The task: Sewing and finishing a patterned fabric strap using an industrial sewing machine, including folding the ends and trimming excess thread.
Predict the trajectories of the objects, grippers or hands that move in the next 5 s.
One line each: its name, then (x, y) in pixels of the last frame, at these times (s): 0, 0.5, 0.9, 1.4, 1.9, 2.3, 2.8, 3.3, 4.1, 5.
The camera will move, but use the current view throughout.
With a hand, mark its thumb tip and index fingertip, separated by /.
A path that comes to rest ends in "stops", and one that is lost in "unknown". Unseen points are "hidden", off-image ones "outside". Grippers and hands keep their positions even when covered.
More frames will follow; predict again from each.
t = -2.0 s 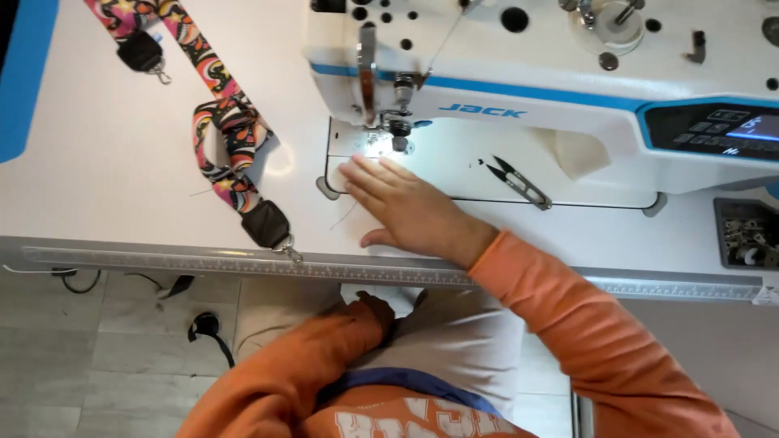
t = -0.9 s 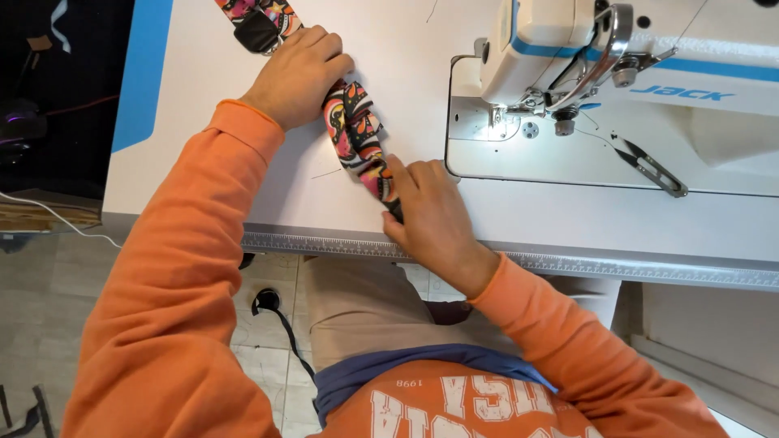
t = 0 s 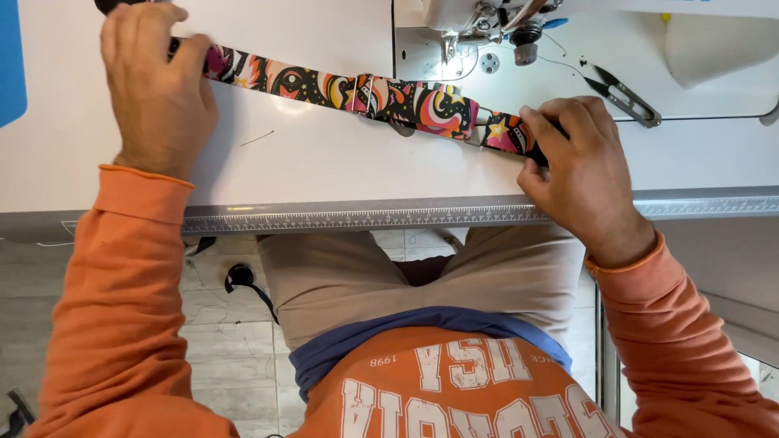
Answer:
colorful patterned strap with black tabs and metal clips: (310, 86) (256, 81) (270, 86) (264, 85) (264, 82) (269, 78) (270, 78) (265, 63) (260, 60) (267, 66)
left hand: (178, 62)/(197, 52) (381, 151)/(381, 97) (389, 151)/(381, 120) (378, 144)/(374, 128) (364, 126)/(369, 126) (374, 127)/(370, 125) (370, 128)/(404, 120) (383, 134)/(364, 141) (381, 123)/(387, 107) (394, 122)/(408, 103)
right hand: (540, 156)/(525, 111) (472, 143)/(456, 116) (459, 109)/(440, 102) (418, 139)/(421, 139) (400, 151)/(411, 126) (400, 142)/(408, 140) (408, 134)/(406, 123) (394, 136)/(402, 129) (408, 131)/(419, 117) (406, 131)/(418, 122)

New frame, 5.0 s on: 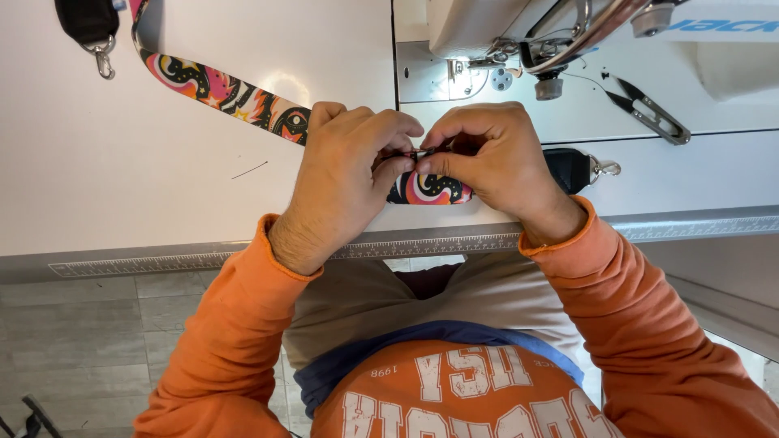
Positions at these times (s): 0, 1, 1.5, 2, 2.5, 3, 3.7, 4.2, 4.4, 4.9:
colorful patterned strap with black tabs and metal clips: (256, 106) (255, 105) (261, 107) (273, 98) (262, 96) (258, 95) (260, 95) (254, 92) (250, 95) (296, 98)
left hand: (399, 154)/(414, 137) (396, 162)/(407, 145) (405, 178)/(419, 158) (391, 226)/(370, 202) (394, 172)/(388, 149) (396, 149)/(392, 148) (396, 149)/(389, 153) (387, 155)/(378, 157) (383, 153)/(376, 155) (440, 133)/(429, 141)
right hand: (413, 164)/(426, 156) (405, 160)/(411, 146) (427, 153)/(420, 150) (417, 151)/(420, 147) (414, 157)/(412, 158) (402, 163)/(416, 130) (408, 162)/(396, 128) (395, 196)/(415, 137) (416, 197)/(425, 158) (517, 117)/(499, 127)

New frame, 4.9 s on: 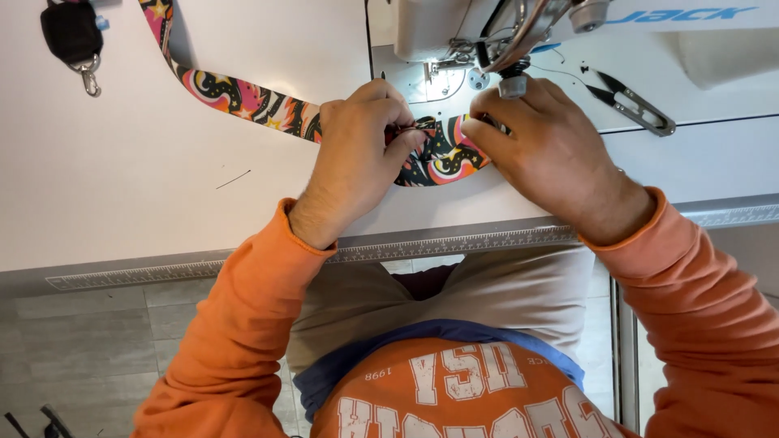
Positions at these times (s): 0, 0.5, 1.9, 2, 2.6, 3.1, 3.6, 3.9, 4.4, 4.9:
left hand: (420, 135)/(409, 144) (427, 120)/(411, 120) (433, 143)/(441, 142) (427, 146)/(433, 148) (423, 143)/(418, 148) (421, 146)/(422, 145) (426, 144)/(426, 136) (416, 137)/(426, 135) (417, 135)/(421, 127) (420, 127)/(425, 121)
right hand: (493, 116)/(475, 127) (477, 132)/(454, 122) (444, 146)/(431, 108) (437, 144)/(431, 107) (445, 143)/(441, 97) (452, 191)/(458, 139) (440, 184)/(449, 146) (438, 180)/(446, 142) (434, 177)/(443, 138) (443, 165)/(443, 132)

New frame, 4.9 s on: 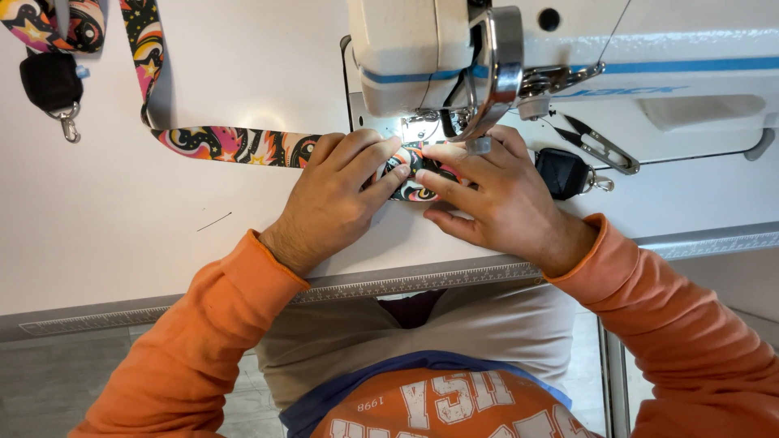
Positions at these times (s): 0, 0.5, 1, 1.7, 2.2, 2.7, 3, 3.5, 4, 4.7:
colorful patterned strap with black tabs and metal clips: (258, 147) (255, 146) (256, 147) (255, 137) (257, 120) (256, 116) (258, 115) (256, 113) stops
left hand: (396, 172)/(401, 166) (395, 172)/(399, 168) (394, 177)/(401, 169) (399, 170)/(398, 174) (392, 143)/(397, 148) (390, 136)/(394, 148) (391, 135)/(398, 146) stops
right hand: (420, 205)/(419, 176) (416, 201)/(423, 181) (420, 203)/(416, 172) (417, 200)/(419, 172) (416, 197)/(419, 152) (419, 202)/(419, 146) (423, 196)/(423, 147) (425, 192)/(423, 150) (493, 246)/(516, 204) (489, 145)/(504, 134)

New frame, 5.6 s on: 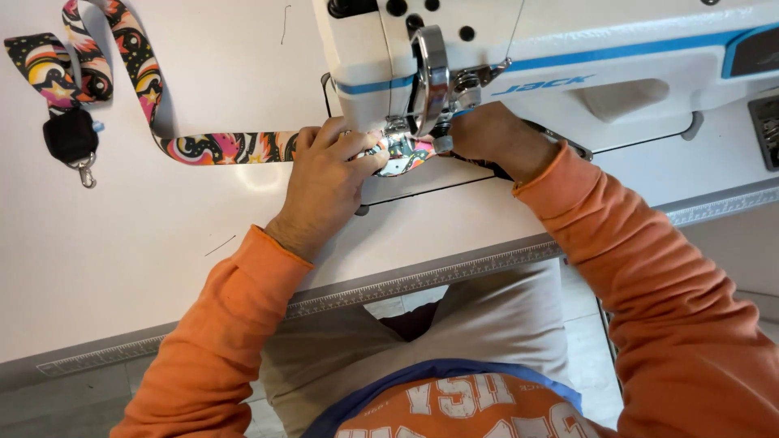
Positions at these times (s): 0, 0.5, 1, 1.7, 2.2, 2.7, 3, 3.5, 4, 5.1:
right hand: (455, 137)/(468, 138) (431, 156)/(466, 157) (478, 147)/(476, 144) (422, 164)/(462, 167) (436, 146)/(463, 162) (433, 180)/(439, 155) (426, 175)/(437, 150) (421, 173)/(438, 145) stops

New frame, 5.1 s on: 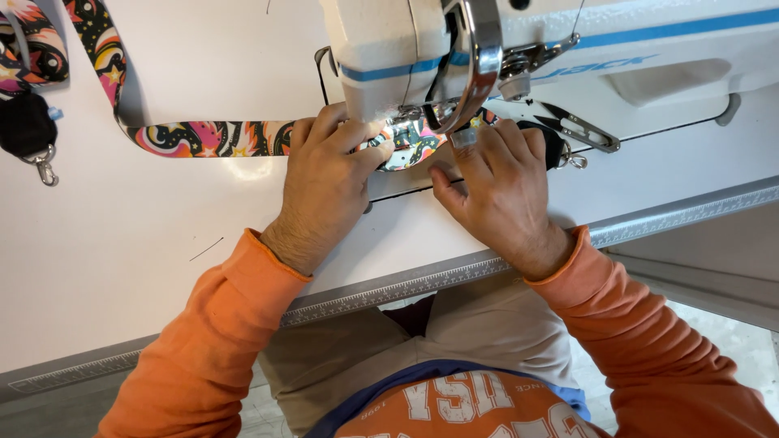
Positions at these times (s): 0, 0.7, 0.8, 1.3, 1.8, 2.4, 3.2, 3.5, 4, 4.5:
left hand: (372, 155)/(387, 152) (375, 152)/(388, 150) (374, 152)/(387, 151) (370, 146)/(383, 150) (371, 149)/(382, 151) (371, 143)/(380, 147) (371, 148)/(382, 151) (369, 146)/(381, 147) (370, 142)/(383, 143) (351, 151)/(379, 138)

